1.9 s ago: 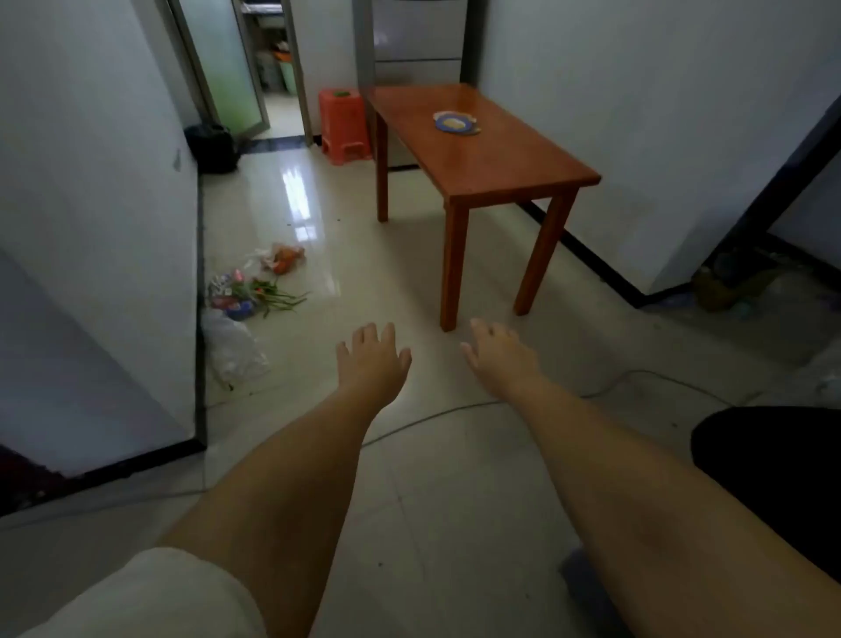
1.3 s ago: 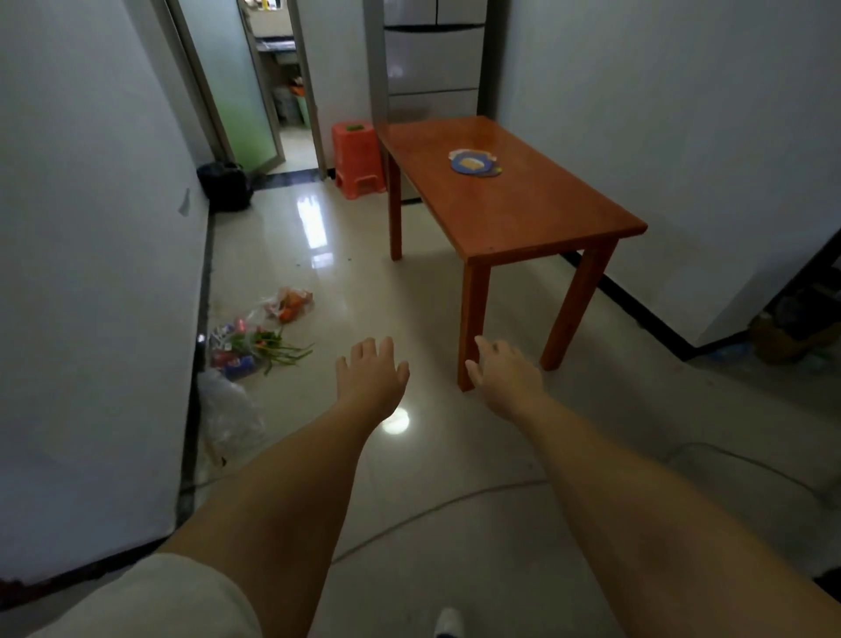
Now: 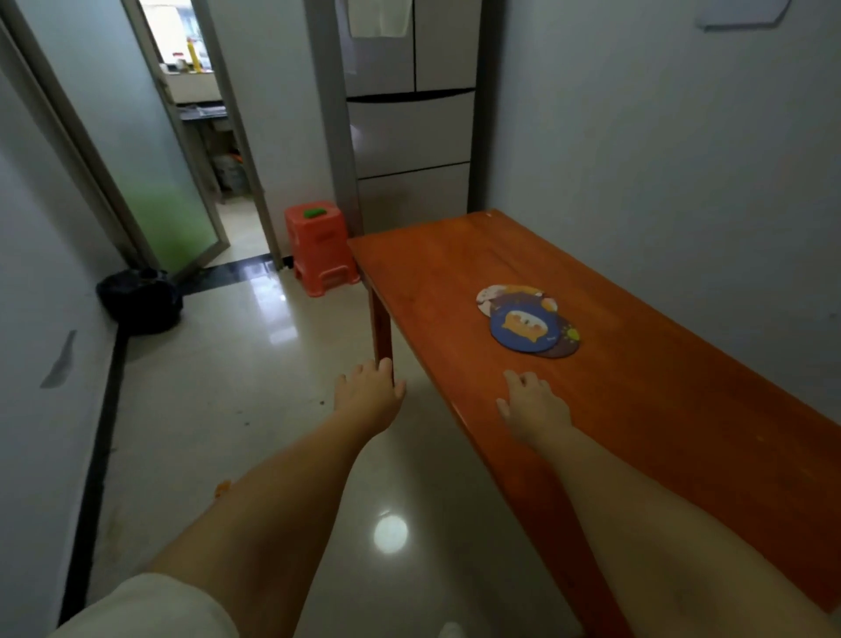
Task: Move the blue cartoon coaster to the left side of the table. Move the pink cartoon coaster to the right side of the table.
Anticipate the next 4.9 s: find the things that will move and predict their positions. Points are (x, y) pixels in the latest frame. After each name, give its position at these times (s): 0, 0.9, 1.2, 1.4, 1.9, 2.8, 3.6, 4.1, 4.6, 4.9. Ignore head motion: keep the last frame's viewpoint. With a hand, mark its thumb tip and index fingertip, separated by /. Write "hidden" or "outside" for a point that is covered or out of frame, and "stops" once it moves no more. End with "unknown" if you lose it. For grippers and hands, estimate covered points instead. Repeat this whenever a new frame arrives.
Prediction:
blue dog coaster: (524, 328) (524, 328) (521, 335) (519, 329) (455, 272) (417, 266) stops
pink bear with balloon coaster: (513, 303) (513, 303) (513, 303) (513, 303) (513, 303) (513, 303) (522, 315) (537, 319) (554, 416) (560, 440)
left hand: (403, 379)/(386, 370) (494, 311)/(491, 318) (495, 317)/(491, 321) (490, 317)/(488, 309) (430, 268)/(425, 258) (412, 260)/(411, 256) (503, 299)/(502, 302) (522, 307)/(515, 296) (541, 389)/(532, 380) (544, 410)/(540, 409)
right hand: (498, 398)/(506, 373) (553, 336)/(569, 334) (551, 345)/(564, 348) (551, 341)/(553, 344) (484, 279)/(482, 273) (454, 273)/(463, 276) (549, 324)/(561, 335) (570, 338)/(569, 343) (596, 445)/(600, 459) (595, 475)/(599, 481)

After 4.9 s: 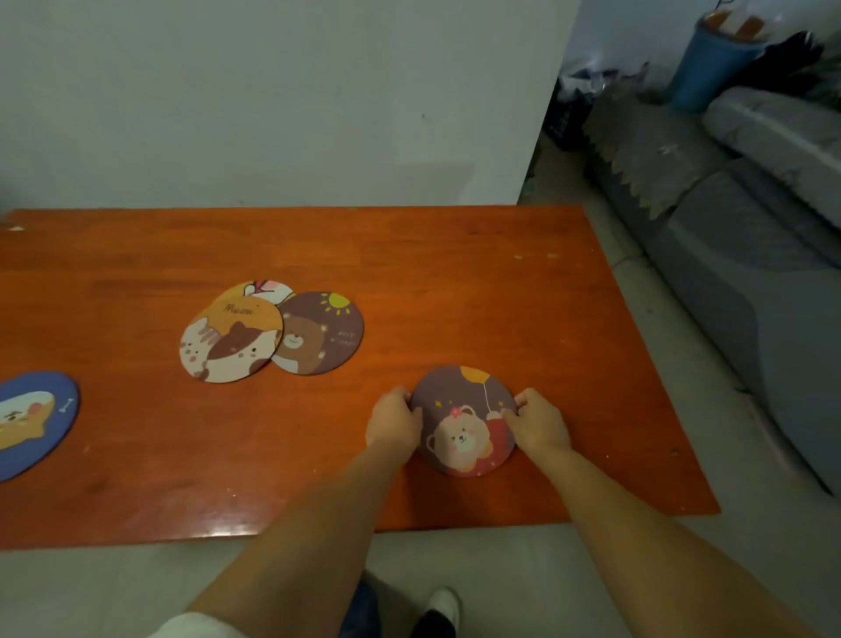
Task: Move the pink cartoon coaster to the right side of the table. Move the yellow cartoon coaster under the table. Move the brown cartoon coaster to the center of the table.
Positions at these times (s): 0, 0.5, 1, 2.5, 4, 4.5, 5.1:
yellow Meow cat coaster: (231, 338) (231, 338) (244, 343) (751, 384) (572, 323) stops
left hand: (417, 406)/(411, 410) (319, 344)/(311, 344) (188, 341)/(182, 343) (682, 360)/(698, 365) (559, 361)/(565, 358) (525, 283)/(538, 285) (470, 145)/(477, 148)
right hand: (506, 409)/(514, 411) (426, 336)/(430, 327) (287, 314)/(292, 320) (818, 391)/(832, 390) (556, 290)/(563, 285) (535, 233)/(523, 228) (482, 114)/(476, 117)

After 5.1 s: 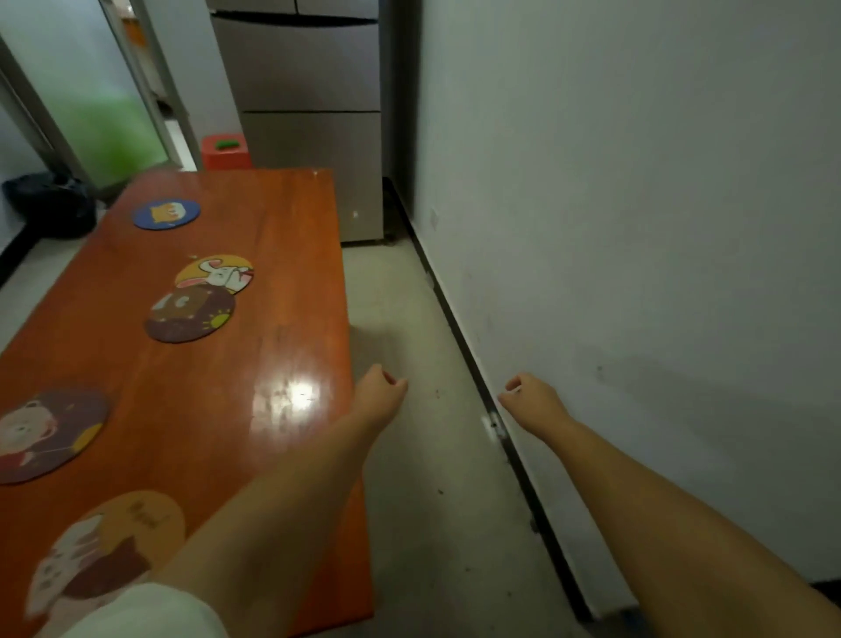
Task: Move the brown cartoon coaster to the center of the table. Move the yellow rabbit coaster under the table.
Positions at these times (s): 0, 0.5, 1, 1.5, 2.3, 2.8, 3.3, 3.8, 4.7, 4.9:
brown bear with sun coaster: (191, 314) (191, 314) (191, 314) (191, 314) (202, 308) (269, 377) (281, 391) (282, 372) stops
yellow rabbit coaster: (215, 274) (215, 274) (215, 274) (215, 274) (215, 274) (215, 274) (215, 274) (215, 274) (227, 279) (241, 258)
left hand: (404, 380)/(393, 387) (352, 343)/(348, 350) (226, 321)/(222, 322) (177, 340)/(179, 344) (183, 339)/(186, 344) (252, 421)/(255, 423) (266, 439)/(253, 459) (214, 348)/(200, 354) (205, 303)/(202, 311) (222, 280)/(222, 279)
right hand: (500, 396)/(507, 394) (434, 325)/(438, 324) (299, 273)/(305, 274) (217, 284)/(220, 286) (198, 290)/(202, 282) (261, 351)/(258, 353) (276, 366)/(270, 364) (246, 289)/(240, 289) (223, 257)/(227, 244) (233, 237)/(239, 224)

